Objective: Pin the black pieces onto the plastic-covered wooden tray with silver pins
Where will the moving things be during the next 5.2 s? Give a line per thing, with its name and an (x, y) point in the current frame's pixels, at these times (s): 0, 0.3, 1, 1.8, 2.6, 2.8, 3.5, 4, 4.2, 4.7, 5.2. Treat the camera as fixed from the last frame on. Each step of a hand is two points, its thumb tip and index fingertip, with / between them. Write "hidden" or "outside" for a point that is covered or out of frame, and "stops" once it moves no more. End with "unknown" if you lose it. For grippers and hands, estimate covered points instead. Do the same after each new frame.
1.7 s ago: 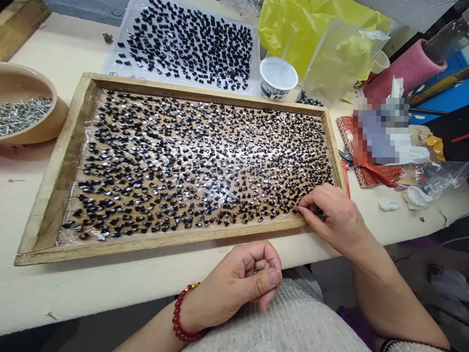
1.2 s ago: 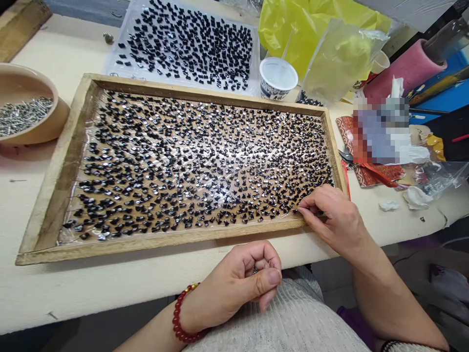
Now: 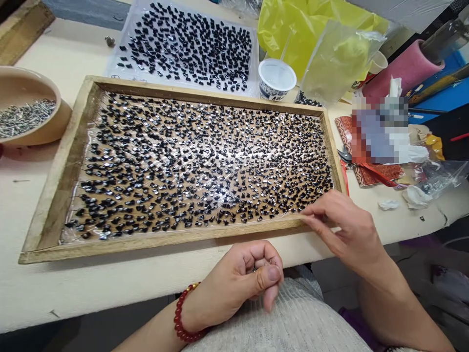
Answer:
bunch of silver pins: (256, 268) (262, 271) hidden hidden hidden hidden (267, 251) hidden hidden hidden hidden
silver pin: hidden (279, 266) (301, 198) hidden hidden hidden hidden hidden hidden hidden hidden
silver pin: hidden hidden hidden hidden hidden (288, 258) (305, 197) hidden hidden hidden hidden
left hand: (290, 268)/(278, 281) (303, 277)/(285, 284) (283, 246)/(277, 296) (282, 258)/(263, 303) (283, 246)/(274, 269) (290, 254)/(281, 269) (279, 256)/(279, 252) (273, 246)/(274, 270) (273, 245)/(276, 276) (283, 267)/(282, 277) (281, 263)/(288, 288)
right hand: (303, 219)/(303, 221) (294, 272)/(287, 273) (308, 196)/(307, 204) (299, 194)/(300, 202) (293, 267)/(291, 261) (294, 256)/(293, 257) (311, 195)/(309, 201) (303, 193)/(302, 201) (301, 193)/(301, 200) (306, 210)/(305, 208) (284, 280)/(283, 270)

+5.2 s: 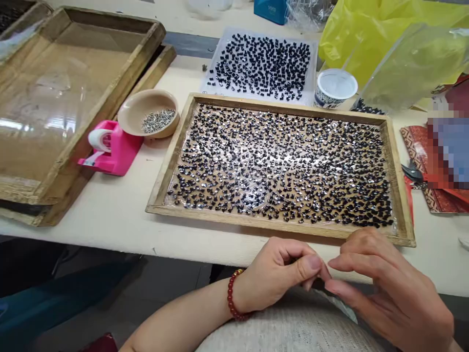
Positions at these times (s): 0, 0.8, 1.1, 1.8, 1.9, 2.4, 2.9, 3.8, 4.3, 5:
silver pin: hidden (348, 268) (365, 207) hidden hidden hidden hidden hidden hidden hidden
silver pin: hidden hidden hidden hidden hidden hidden hidden (339, 276) (365, 211) hidden
left hand: (330, 262)/(332, 291) (332, 258)/(346, 275) (334, 259)/(329, 272) (340, 271)/(329, 269) (340, 271)/(326, 273) (331, 257)/(313, 284) (335, 263)/(316, 282) (356, 276)/(325, 277) (336, 255)/(317, 278) (332, 258)/(316, 278)
right hand: (329, 280)/(330, 270) (356, 261)/(355, 267) (370, 211)/(371, 214) (358, 208)/(357, 213) (358, 208)/(358, 213) (358, 209)/(356, 212) (357, 209)/(354, 214) (348, 275)/(341, 275) (369, 216)/(369, 220) (352, 198)/(352, 203)

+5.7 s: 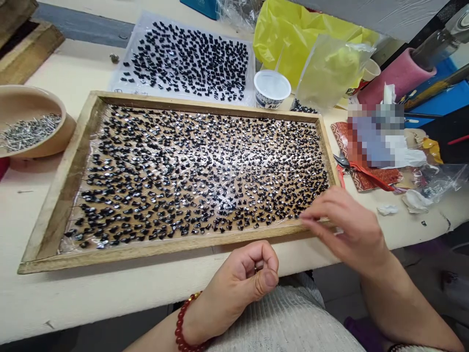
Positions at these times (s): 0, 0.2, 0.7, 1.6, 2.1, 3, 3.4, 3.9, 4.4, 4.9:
bunch of silver pins: (258, 269) (260, 268) (263, 268) hidden hidden hidden hidden hidden (260, 281) hidden
silver pin: hidden hidden hidden hidden hidden (290, 282) (315, 193) hidden hidden hidden
left hand: (284, 269)/(271, 282) (291, 275)/(273, 278) (285, 262)/(281, 275) (279, 255)/(287, 292) (283, 262)/(284, 276) (297, 279)/(276, 322) (286, 263)/(293, 277) (291, 280)/(298, 308) (294, 283)/(281, 291) (297, 297)/(267, 312)
right hand: (301, 224)/(300, 222) (287, 274)/(286, 274) (296, 256)/(295, 265) (307, 198)/(306, 203) (305, 222)/(305, 223) (300, 289)/(292, 288) (320, 195)/(320, 199) (314, 194)/(315, 198) (313, 193)/(313, 197) (294, 273)/(286, 272)

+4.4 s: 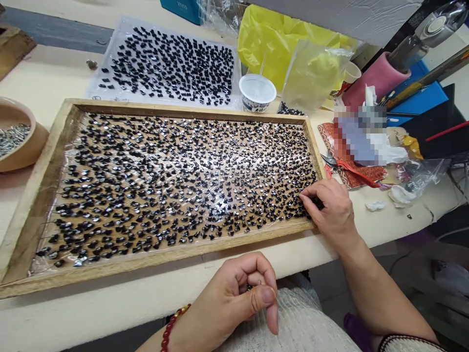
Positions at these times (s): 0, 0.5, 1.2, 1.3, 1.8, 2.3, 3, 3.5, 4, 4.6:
bunch of silver pins: (250, 287) hidden hidden hidden (254, 286) (252, 284) (256, 274) hidden hidden hidden
silver pin: hidden hidden hidden hidden hidden hidden (276, 279) (314, 186) hidden hidden
left hand: (283, 288)/(272, 296) (285, 302)/(258, 319) (277, 271)/(282, 281) (277, 274)/(275, 286) (283, 297)/(281, 305) (286, 301)/(286, 298) (278, 275)/(271, 289) (268, 260)/(279, 269) (269, 280)/(283, 306) (264, 276)/(256, 304)
right hand: (303, 194)/(303, 198) (283, 277)/(276, 276) (314, 190)/(312, 195) (311, 188)/(310, 193) (307, 191)/(308, 194) (307, 190)/(307, 195) (286, 275)/(281, 270) (317, 193)/(315, 195) (312, 187)/(311, 190) (312, 187)/(310, 190)

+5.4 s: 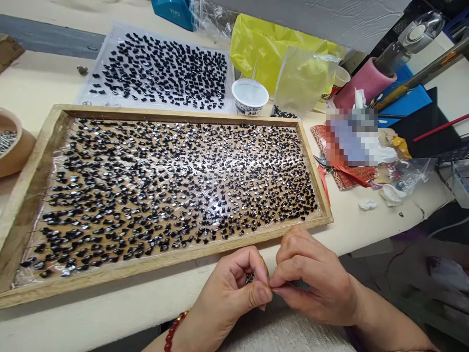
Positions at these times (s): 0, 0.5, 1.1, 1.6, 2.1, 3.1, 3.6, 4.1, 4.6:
bunch of silver pins: (250, 279) hidden hidden (247, 290) (239, 309) (246, 284) (247, 284) hidden hidden
silver pin: (270, 287) (311, 188) hidden hidden hidden hidden hidden hidden hidden
silver pin: hidden hidden hidden hidden hidden hidden (266, 295) (302, 216) hidden
left hand: (277, 288)/(264, 291) (264, 261)/(270, 274) (261, 267)/(264, 295) (259, 261)/(263, 291) (246, 247)/(256, 265) (274, 286)/(267, 287) (268, 293)/(262, 292) (267, 270)/(286, 275) (264, 270)/(264, 303)
right hand: (275, 282)/(273, 286) (315, 189)/(314, 192) (310, 188)/(310, 191) (306, 219)/(307, 216) (255, 295)/(242, 301) (284, 289)/(281, 297) (275, 286)/(267, 296) (306, 219)/(305, 223) (295, 209)/(295, 214)

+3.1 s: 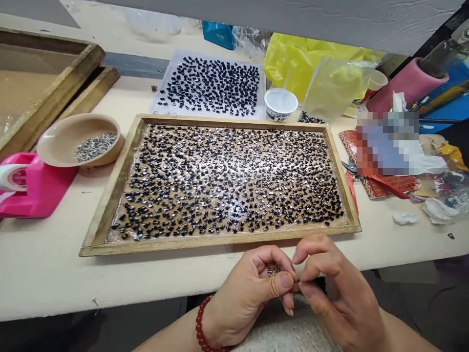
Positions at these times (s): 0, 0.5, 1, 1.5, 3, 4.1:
silver pin: hidden (291, 283) (327, 219) hidden hidden hidden
left hand: (300, 275)/(291, 278) (295, 280)/(286, 281) (292, 262)/(310, 271) (290, 261)/(287, 293) (280, 280)/(263, 311) (280, 274)/(266, 296)
right hand: (309, 281)/(307, 286) (299, 277)/(292, 283) (331, 222)/(330, 225) (319, 211)/(319, 217) (298, 170)/(297, 174) (296, 163)/(297, 168)

